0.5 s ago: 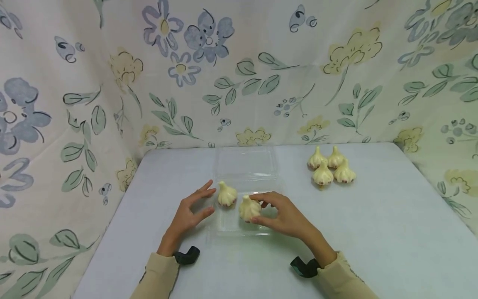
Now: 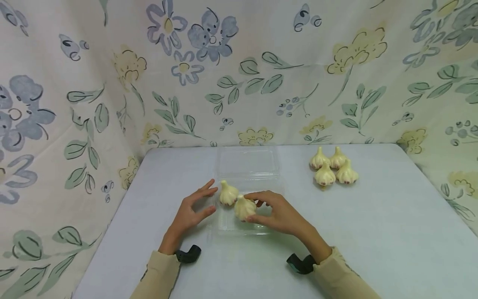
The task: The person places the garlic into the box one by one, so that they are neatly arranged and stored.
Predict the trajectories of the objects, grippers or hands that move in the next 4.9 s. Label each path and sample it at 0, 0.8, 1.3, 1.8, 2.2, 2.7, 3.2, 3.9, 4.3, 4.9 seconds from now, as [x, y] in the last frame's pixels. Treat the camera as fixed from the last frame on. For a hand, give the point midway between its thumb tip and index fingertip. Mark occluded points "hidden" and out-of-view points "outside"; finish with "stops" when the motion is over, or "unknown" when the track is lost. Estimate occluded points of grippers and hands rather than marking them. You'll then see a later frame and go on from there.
white garlic bulb: [245, 208] [235, 217] [232, 218] [230, 217] stops
right hand: [245, 211] [233, 218] [231, 221] [229, 220] [227, 217] [227, 217] [230, 215] [260, 195] [270, 190] [285, 183]

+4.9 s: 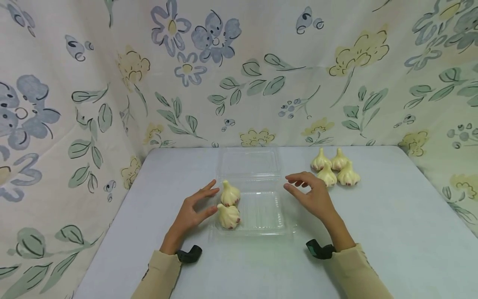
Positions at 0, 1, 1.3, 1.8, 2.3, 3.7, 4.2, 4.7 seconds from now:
right hand: [286, 184] [318, 172] [326, 170] [330, 172] [329, 174] [324, 177] stops

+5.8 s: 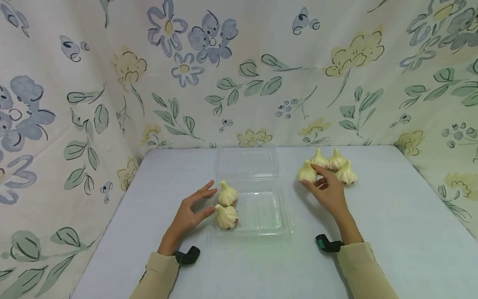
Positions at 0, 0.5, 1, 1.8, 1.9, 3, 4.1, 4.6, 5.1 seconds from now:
white garlic bulb: [307, 174] [301, 173] [292, 175] [290, 174] [290, 174] [283, 176] [270, 185] [267, 189] [263, 193]
right hand: [307, 174] [302, 174] [293, 176] [291, 175] [291, 175] [285, 178] [270, 188] [267, 191] [261, 195]

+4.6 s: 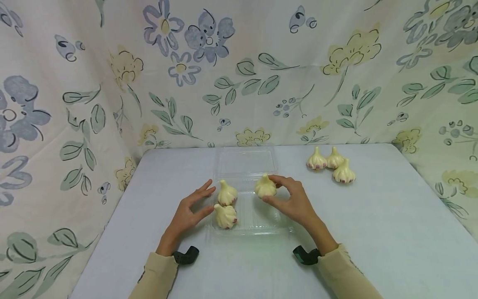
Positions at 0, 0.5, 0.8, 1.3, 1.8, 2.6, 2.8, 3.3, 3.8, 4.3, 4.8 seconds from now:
white garlic bulb: [265, 188] [261, 192] [258, 195] [257, 197] [255, 197] [250, 195] stops
right hand: [265, 190] [259, 194] [256, 198] [254, 199] [253, 199] [246, 197] [245, 196] [244, 196] [245, 196] [255, 191] [266, 187]

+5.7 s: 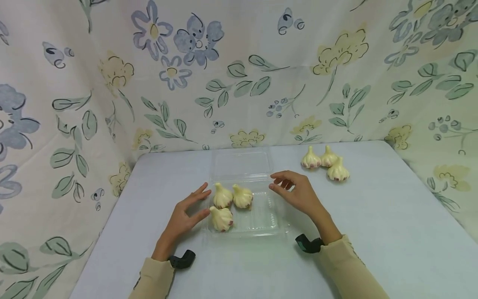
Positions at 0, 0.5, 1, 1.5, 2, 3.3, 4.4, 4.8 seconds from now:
right hand: [270, 184] [278, 179] [295, 175] [314, 168] [329, 166] [341, 170] [338, 172] [335, 172]

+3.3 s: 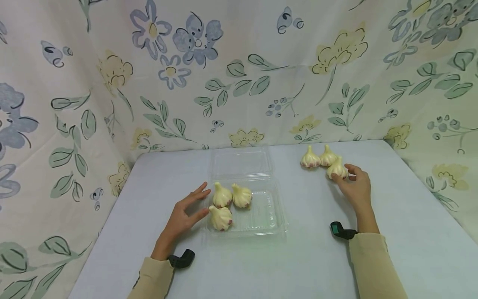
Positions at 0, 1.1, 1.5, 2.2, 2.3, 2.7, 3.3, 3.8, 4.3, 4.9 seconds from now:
white garlic bulb: [337, 170] [336, 172] [335, 172] [333, 171] [333, 171] [329, 170] [326, 169] [322, 168] [313, 169] [303, 170]
right hand: [341, 169] [337, 171] [334, 172] [333, 170] [333, 169] [329, 169] [328, 169] [323, 168] [314, 169] [305, 170]

